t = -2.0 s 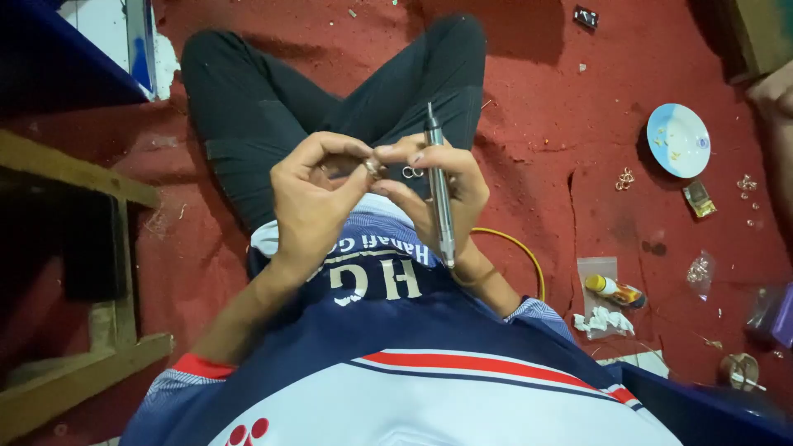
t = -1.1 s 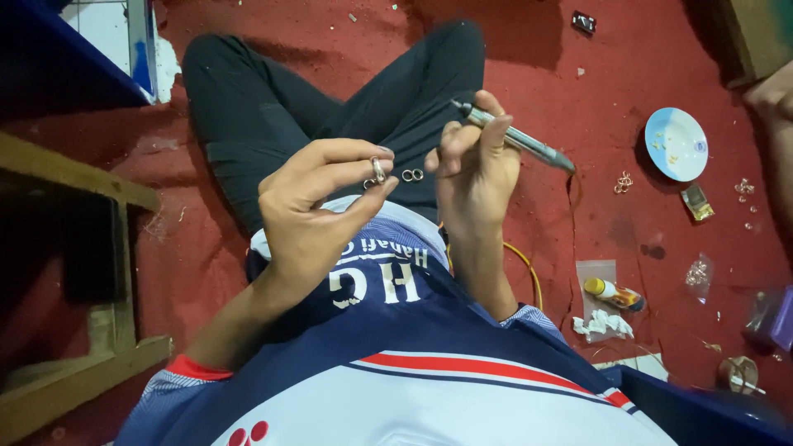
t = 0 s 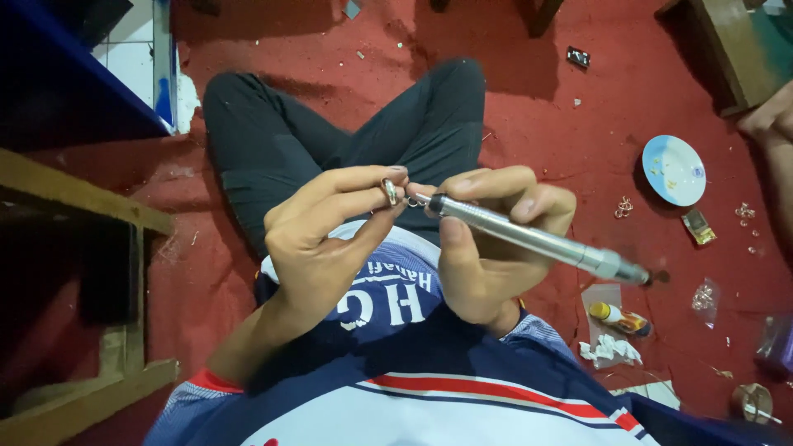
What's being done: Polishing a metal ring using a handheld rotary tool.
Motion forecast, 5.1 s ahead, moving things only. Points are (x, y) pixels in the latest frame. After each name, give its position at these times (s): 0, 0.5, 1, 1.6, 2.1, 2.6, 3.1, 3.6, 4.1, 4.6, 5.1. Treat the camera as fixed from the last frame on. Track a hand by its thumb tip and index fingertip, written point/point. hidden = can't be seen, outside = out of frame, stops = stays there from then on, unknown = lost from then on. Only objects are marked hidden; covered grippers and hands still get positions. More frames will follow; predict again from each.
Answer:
shiny metal ring: (390, 191) (392, 195) (385, 191) (389, 192) (385, 188) (386, 195) (387, 199) (398, 209) (392, 200) stops
silver rotary tool handpiece: (535, 239) (524, 247) (510, 256) (506, 258) (505, 259) (504, 253) (537, 220) (531, 279) (513, 277) stops
left hand: (407, 199)/(399, 193) (412, 210)/(404, 185) (405, 200)/(397, 192) (403, 202)/(396, 188) (399, 197)/(396, 192) (404, 206)/(393, 186) (407, 207)/(398, 202) (414, 223)/(403, 211) (400, 209)/(395, 200) (400, 205)/(394, 200) (401, 203)/(397, 196)
right hand: (450, 216)/(513, 216) (447, 220)/(505, 218) (434, 226)/(497, 219) (438, 224)/(500, 220) (436, 223)/(501, 215) (442, 226)/(506, 211) (485, 198)/(566, 175) (440, 242)/(557, 246) (417, 235)/(520, 240) (415, 232)/(514, 235) (416, 228)/(515, 233)

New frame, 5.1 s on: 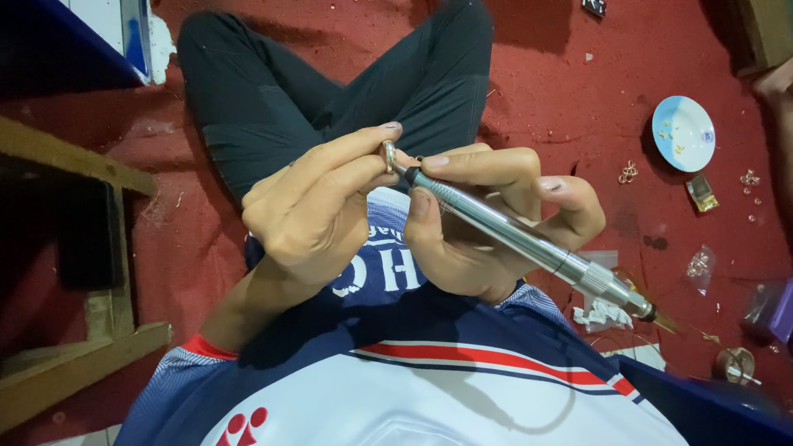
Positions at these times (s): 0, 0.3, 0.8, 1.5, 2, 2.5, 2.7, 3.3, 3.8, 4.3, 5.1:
silver rotary tool handpiece: (525, 242) (530, 238) (529, 236) (522, 239) (515, 237) (508, 239) (508, 238) (505, 239) (513, 231) stops
left hand: (396, 159)/(392, 151) (398, 162)/(390, 156) (400, 156)/(394, 153) (388, 144)/(397, 151) (398, 147)/(389, 146) (388, 149)/(383, 145) (389, 150)/(384, 146) (391, 153)/(381, 144) (397, 151)/(388, 141) (398, 156)/(391, 141) (398, 162)/(390, 152)
right hand: (413, 189)/(533, 194) (416, 189)/(534, 190) (419, 182)/(534, 187) (412, 178)/(525, 187) (411, 175)/(518, 189) (406, 185)/(510, 191) (409, 181)/(513, 189) (402, 185)/(505, 189) (410, 173)/(519, 181) stops

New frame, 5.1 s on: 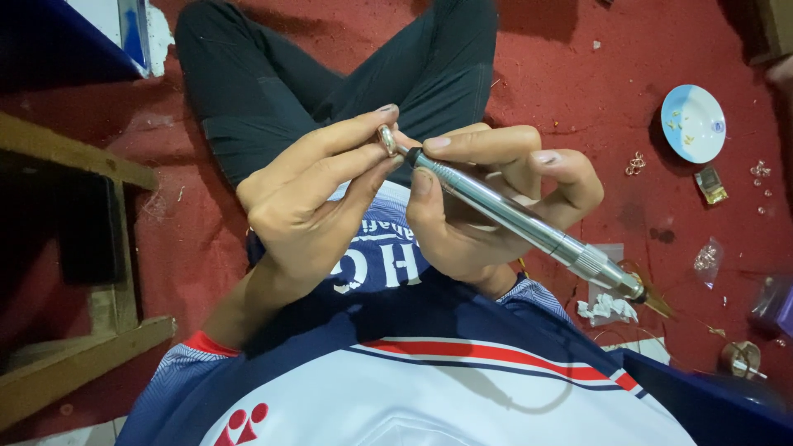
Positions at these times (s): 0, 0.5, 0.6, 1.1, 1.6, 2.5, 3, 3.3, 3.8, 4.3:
silver rotary tool handpiece: (523, 224) (519, 224) (518, 228) (518, 225) (518, 227) (512, 228) (512, 228) (512, 228) (499, 236) (497, 231)
right hand: (415, 168)/(529, 170) (416, 170)/(525, 168) (412, 172)/(522, 173) (415, 173)/(521, 172) (414, 167)/(521, 170) (413, 166)/(514, 169) (414, 163)/(515, 164) (414, 166)/(517, 165) (409, 179)/(507, 172) (411, 171)/(508, 162)

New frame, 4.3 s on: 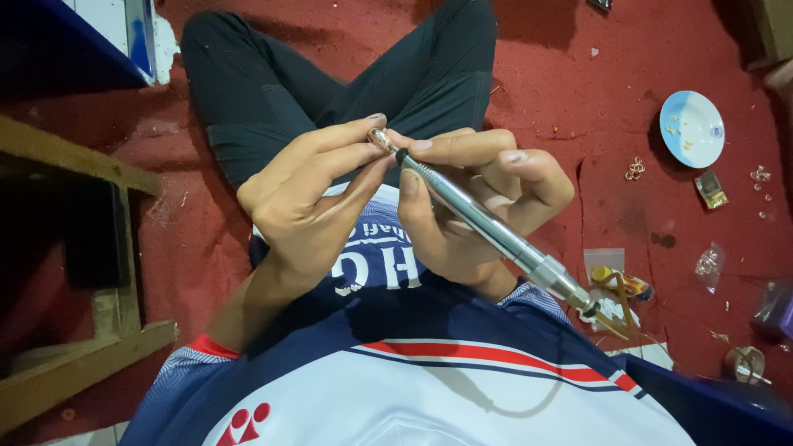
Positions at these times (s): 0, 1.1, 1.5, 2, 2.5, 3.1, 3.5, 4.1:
left hand: (392, 148)/(382, 141) (396, 157)/(353, 148) (394, 149)/(364, 150) (392, 142)/(368, 147) (388, 141)/(367, 148) (388, 144)/(370, 141) stops
right hand: (409, 173)/(501, 163) (422, 173)/(505, 164) (409, 182)/(501, 165) (409, 177)/(496, 159) (405, 178)/(486, 160) stops

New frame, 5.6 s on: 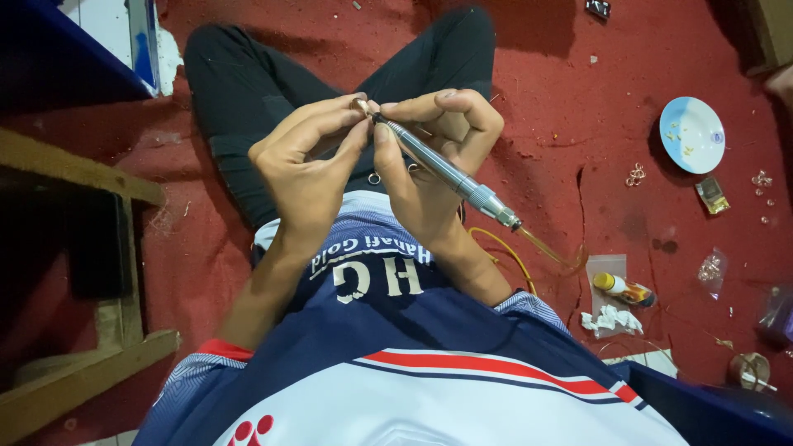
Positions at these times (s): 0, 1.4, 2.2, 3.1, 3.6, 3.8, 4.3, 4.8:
silver rotary tool handpiece: (447, 171) (445, 173) (444, 176) (438, 179) (439, 170) (434, 164) stops
right hand: (381, 128)/(439, 106) (382, 130)/(438, 110) (381, 133)/(437, 113) (379, 136)/(429, 120) (377, 128)/(432, 109) (376, 124)/(427, 104) (373, 124)/(421, 103) (373, 128)/(419, 108)

